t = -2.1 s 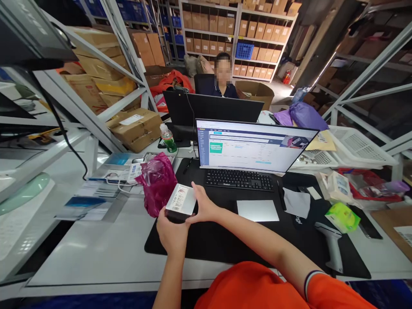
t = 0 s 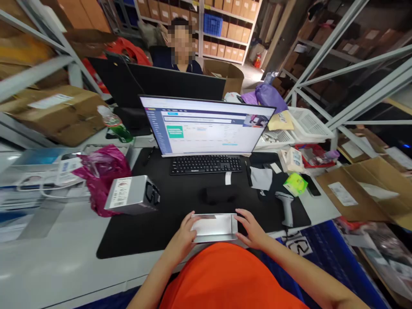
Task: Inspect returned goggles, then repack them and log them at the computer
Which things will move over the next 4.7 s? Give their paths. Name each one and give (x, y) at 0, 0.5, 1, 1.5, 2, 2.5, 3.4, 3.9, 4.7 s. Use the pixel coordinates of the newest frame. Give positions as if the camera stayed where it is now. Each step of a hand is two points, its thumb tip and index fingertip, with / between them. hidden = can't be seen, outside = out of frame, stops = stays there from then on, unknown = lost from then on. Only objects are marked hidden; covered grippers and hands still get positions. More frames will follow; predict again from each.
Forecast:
silver inner box tray: (214, 227) (214, 229) (210, 231) (206, 226) (204, 225) (196, 215) (208, 185) stops
black zippered goggles case: (218, 194) (223, 195) (221, 194) (221, 194) (221, 194) (226, 182) (198, 220) (200, 223) (202, 206)
left hand: (194, 240)/(194, 243) (194, 241)/(196, 242) (195, 247)/(193, 248) (194, 243)/(191, 245) (193, 242)/(190, 246) (185, 237)/(184, 242) (199, 227)/(197, 211) (201, 238)/(189, 212) (199, 213)/(191, 196)
right hand: (238, 234)/(234, 218) (236, 191)/(235, 183) (228, 176)/(224, 175) (207, 239)/(207, 240) (208, 226)/(202, 225) (231, 195)/(231, 179) (215, 224)/(203, 221) (214, 203)/(205, 202) (216, 252)/(204, 253)

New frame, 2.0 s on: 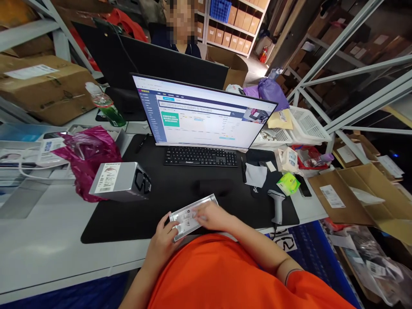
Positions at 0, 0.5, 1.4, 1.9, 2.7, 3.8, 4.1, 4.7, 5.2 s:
silver inner box tray: (193, 216) (185, 206) (201, 177) stops
black zippered goggles case: (212, 187) (219, 176) (187, 212) (189, 215) (191, 198) (186, 205) (190, 208) stops
left hand: (181, 232)/(177, 235) (173, 227)/(172, 232) (188, 218)/(187, 202) (189, 229)/(179, 202) (188, 204)/(181, 186) (193, 214)/(187, 202) (197, 220)/(192, 205) (196, 225)/(194, 208) (196, 226)/(193, 212)
right hand: (197, 217)/(191, 216) (224, 188)/(225, 173) (204, 216)/(192, 212) (205, 195)/(196, 193) (202, 244)/(190, 245) (199, 215)/(190, 209) (196, 217)/(200, 197) (196, 223)/(196, 202) (196, 222)/(198, 205)

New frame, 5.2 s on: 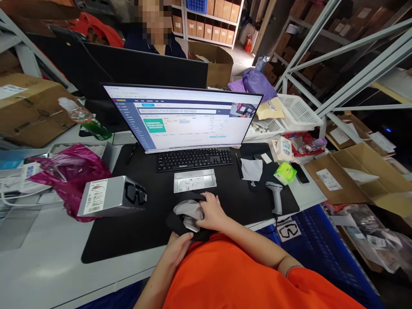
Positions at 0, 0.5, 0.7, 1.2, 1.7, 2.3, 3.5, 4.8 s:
black zippered goggles case: (189, 215) (194, 214) (194, 215) (204, 223) (208, 220) stops
grey drawstring pouch: (189, 213) (192, 218) (196, 219) (202, 209) (209, 207) (182, 213) (202, 216) (187, 221)
left hand: (194, 231)/(191, 216) (196, 227)/(194, 217) (195, 229)/(196, 220) (199, 225)/(199, 220) (195, 236)/(185, 215) (181, 219)/(173, 211) (191, 219)/(174, 200) (168, 226)/(167, 219)
right hand: (195, 226)/(196, 209) (206, 225)/(202, 220) (209, 227)/(202, 223) (210, 208)/(204, 201) (211, 204)/(212, 192) (200, 214)/(198, 195) (213, 210)/(209, 213) (204, 217)/(203, 219)

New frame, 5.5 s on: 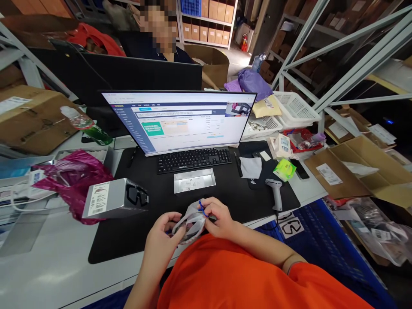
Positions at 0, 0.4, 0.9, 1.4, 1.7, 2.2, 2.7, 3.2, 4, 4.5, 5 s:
grey drawstring pouch: (191, 222) (185, 214) (190, 214) (193, 207) (197, 205) (168, 206) (159, 210) stops
pink goggles with red mirrored lens: hidden hidden hidden hidden hidden (237, 176) (203, 205) (199, 192) (197, 207) (192, 200) (194, 212)
left hand: (186, 224)/(181, 219) (172, 218)/(173, 209) (184, 217)/(188, 210) (163, 203)/(169, 199) (179, 203)/(178, 204) (165, 212)/(152, 210) (188, 208)/(183, 193) (174, 202)/(182, 204) (196, 196)/(191, 193) (186, 209)/(190, 190) (186, 223)/(189, 200)
right hand: (204, 218)/(207, 220) (210, 214)/(209, 212) (207, 217)/(195, 218) (212, 205)/(210, 207) (220, 205)/(221, 203) (252, 185)/(252, 184) (225, 205)/(226, 203) (227, 188)/(223, 195) (206, 224)/(203, 217) (250, 166)/(244, 156) (245, 167)/(240, 162)

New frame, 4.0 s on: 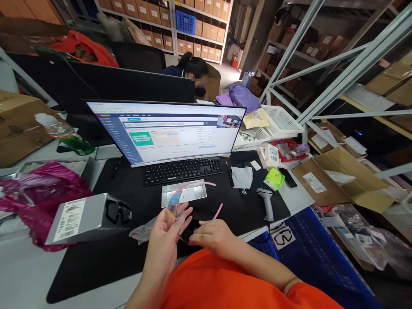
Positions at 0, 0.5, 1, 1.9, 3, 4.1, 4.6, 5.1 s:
pink goggles with red mirrored lens: (187, 225) (181, 217) (184, 231) (182, 231) (191, 215) (177, 227) stops
light grey cleaning cloth: (242, 177) (242, 177) (241, 177) (250, 169) (196, 225) (207, 215) (233, 192) (212, 222)
left hand: (186, 213)/(180, 208) (175, 228)/(179, 206) (174, 245)/(178, 217) (172, 241)/(177, 214) (183, 230)/(190, 207) (167, 235)/(174, 210) (163, 241)/(174, 212) (166, 238)/(171, 212)
right hand: (196, 243)/(192, 235) (242, 176)/(236, 166) (236, 177)/(232, 172) (252, 165)/(255, 172) (196, 211)/(212, 213) (215, 194)/(220, 192) (241, 182)/(242, 187) (223, 195)/(225, 207)

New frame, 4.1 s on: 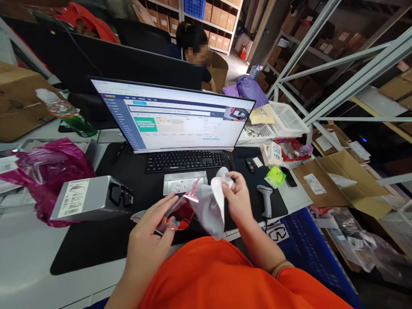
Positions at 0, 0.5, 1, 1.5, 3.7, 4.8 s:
pink goggles with red mirrored lens: (180, 213) (181, 214) (178, 213) (184, 210) (179, 203) (189, 225)
light grey cleaning cloth: (211, 204) (236, 184) (215, 210) (193, 208) (243, 180) (197, 223)
left hand: (170, 220)/(178, 197) (166, 226)/(178, 199) (168, 223)/(174, 198) (180, 218)/(183, 196) (170, 211)/(170, 197) (185, 213)/(196, 210)
right hand: (220, 184)/(224, 183) (245, 176)/(245, 181) (226, 186)/(227, 198) (194, 225)/(192, 222) (252, 187)/(247, 185) (198, 225)/(210, 224)

